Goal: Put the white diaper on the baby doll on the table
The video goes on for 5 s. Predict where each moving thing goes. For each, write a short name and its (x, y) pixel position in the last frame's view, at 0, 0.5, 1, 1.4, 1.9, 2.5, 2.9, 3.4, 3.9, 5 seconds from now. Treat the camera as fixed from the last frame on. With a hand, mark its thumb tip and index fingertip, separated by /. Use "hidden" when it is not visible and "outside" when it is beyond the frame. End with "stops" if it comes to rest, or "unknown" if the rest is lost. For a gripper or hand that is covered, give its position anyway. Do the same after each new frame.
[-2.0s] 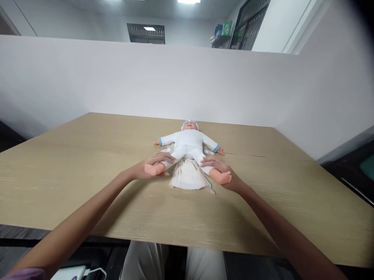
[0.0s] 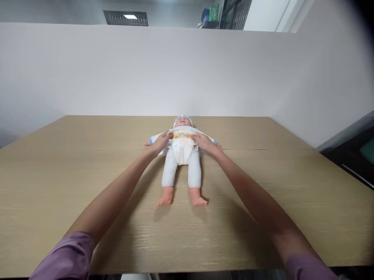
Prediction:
baby doll in white outfit: (183, 140) (183, 156) stops
white diaper: (183, 148) (182, 171) (183, 174) (182, 175) (183, 176) (182, 174) (181, 174) (179, 179) (181, 179) (182, 177)
left hand: (174, 135)/(174, 138) (172, 154)/(170, 162) (177, 149)/(178, 146) (199, 166)/(196, 158) (200, 169)/(196, 157) (183, 163)/(185, 152) (159, 170)/(156, 168) (154, 164)/(147, 174) (173, 155)/(172, 165) (178, 200)/(175, 205)
right hand: (191, 136)/(192, 140) (191, 154)/(189, 156) (210, 164)/(211, 165) (209, 170)/(216, 172) (203, 162)/(210, 170) (198, 174)/(191, 161) (194, 172)/(188, 161) (166, 165)/(176, 163) (168, 164)/(176, 164) (190, 206)/(190, 206)

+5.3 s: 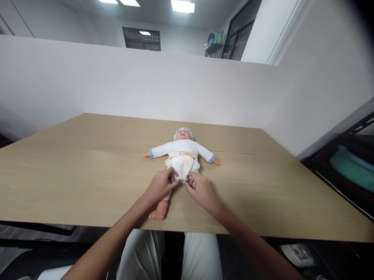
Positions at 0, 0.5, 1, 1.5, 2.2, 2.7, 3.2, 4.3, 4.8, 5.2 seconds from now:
left hand: (181, 180)/(175, 179) (178, 173)/(170, 176) (177, 171)/(175, 171) (178, 170)/(172, 166) (175, 165)/(178, 164) (173, 162)/(176, 164) (170, 159)/(173, 165) (170, 160)/(171, 165) (170, 161)/(171, 166) (169, 160)/(169, 168)
right hand: (185, 181)/(188, 184) (185, 174)/(185, 177) (185, 178)/(184, 174) (186, 172)/(191, 169) (187, 170)/(188, 174) (189, 166)/(189, 171) (189, 165)/(189, 170) (190, 165)/(187, 166) (189, 166)/(189, 171) (189, 167)/(189, 170)

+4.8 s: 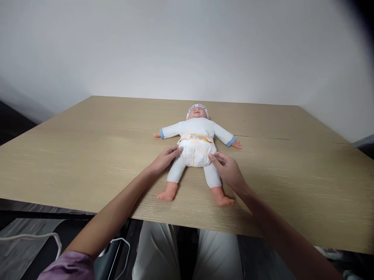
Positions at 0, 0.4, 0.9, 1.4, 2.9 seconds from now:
baby doll in white outfit: (197, 133) (197, 133) (197, 133) (197, 132) outside
white diaper: (196, 151) (196, 150) (195, 150) (196, 149) outside
left hand: (185, 148)/(185, 154) (184, 148)/(183, 156) (184, 150)/(182, 153) (178, 135)/(174, 126) outside
right hand: (209, 155)/(208, 160) (209, 156)/(208, 159) (211, 156)/(212, 160) (218, 136)/(223, 128) outside

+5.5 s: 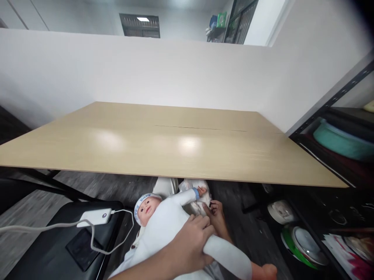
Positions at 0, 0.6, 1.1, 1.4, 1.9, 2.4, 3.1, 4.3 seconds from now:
baby doll in white outfit: (177, 233) (177, 233) (173, 237) (173, 236) (186, 214) (187, 172) (185, 132) (183, 119)
white diaper: (196, 194) (195, 194) (196, 187) (196, 187) hidden hidden hidden hidden
left hand: (215, 262)/(213, 241) (214, 264)/(211, 241) (220, 273)/(220, 246) (155, 253)/(150, 245) (155, 206)/(154, 190) (162, 166)/(159, 158) (169, 132)/(166, 129) (163, 123)/(161, 118)
right hand: (206, 203)/(208, 200) (195, 201)/(201, 187) (185, 209)/(178, 196) (177, 205)/(173, 199) (207, 182)/(201, 173) (215, 168)/(216, 162) (206, 136)/(206, 133) (206, 126)/(207, 124)

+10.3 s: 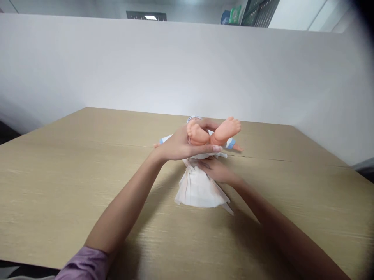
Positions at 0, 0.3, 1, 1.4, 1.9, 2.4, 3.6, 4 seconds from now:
baby doll in white outfit: (198, 142) (203, 149) (199, 149) (203, 148) (203, 148) (203, 148) (203, 148) (204, 153)
white diaper: (200, 184) (200, 186) (200, 186) (200, 186) (200, 186) (201, 187) (198, 150) (199, 166)
left hand: (221, 150)/(225, 134) (226, 172)/(228, 155) (175, 203)/(188, 189) (167, 196)/(188, 190) (171, 190)/(189, 191) (189, 211)/(191, 188) (190, 136)/(188, 138) (192, 149)/(187, 152)
right hand: (201, 165)/(196, 161) (212, 173)/(218, 156) (232, 195)/(219, 191) (235, 194)/(218, 192) (231, 194)/(218, 193) (232, 192)/(219, 192) (209, 138)/(207, 143) (211, 150)/(210, 155)

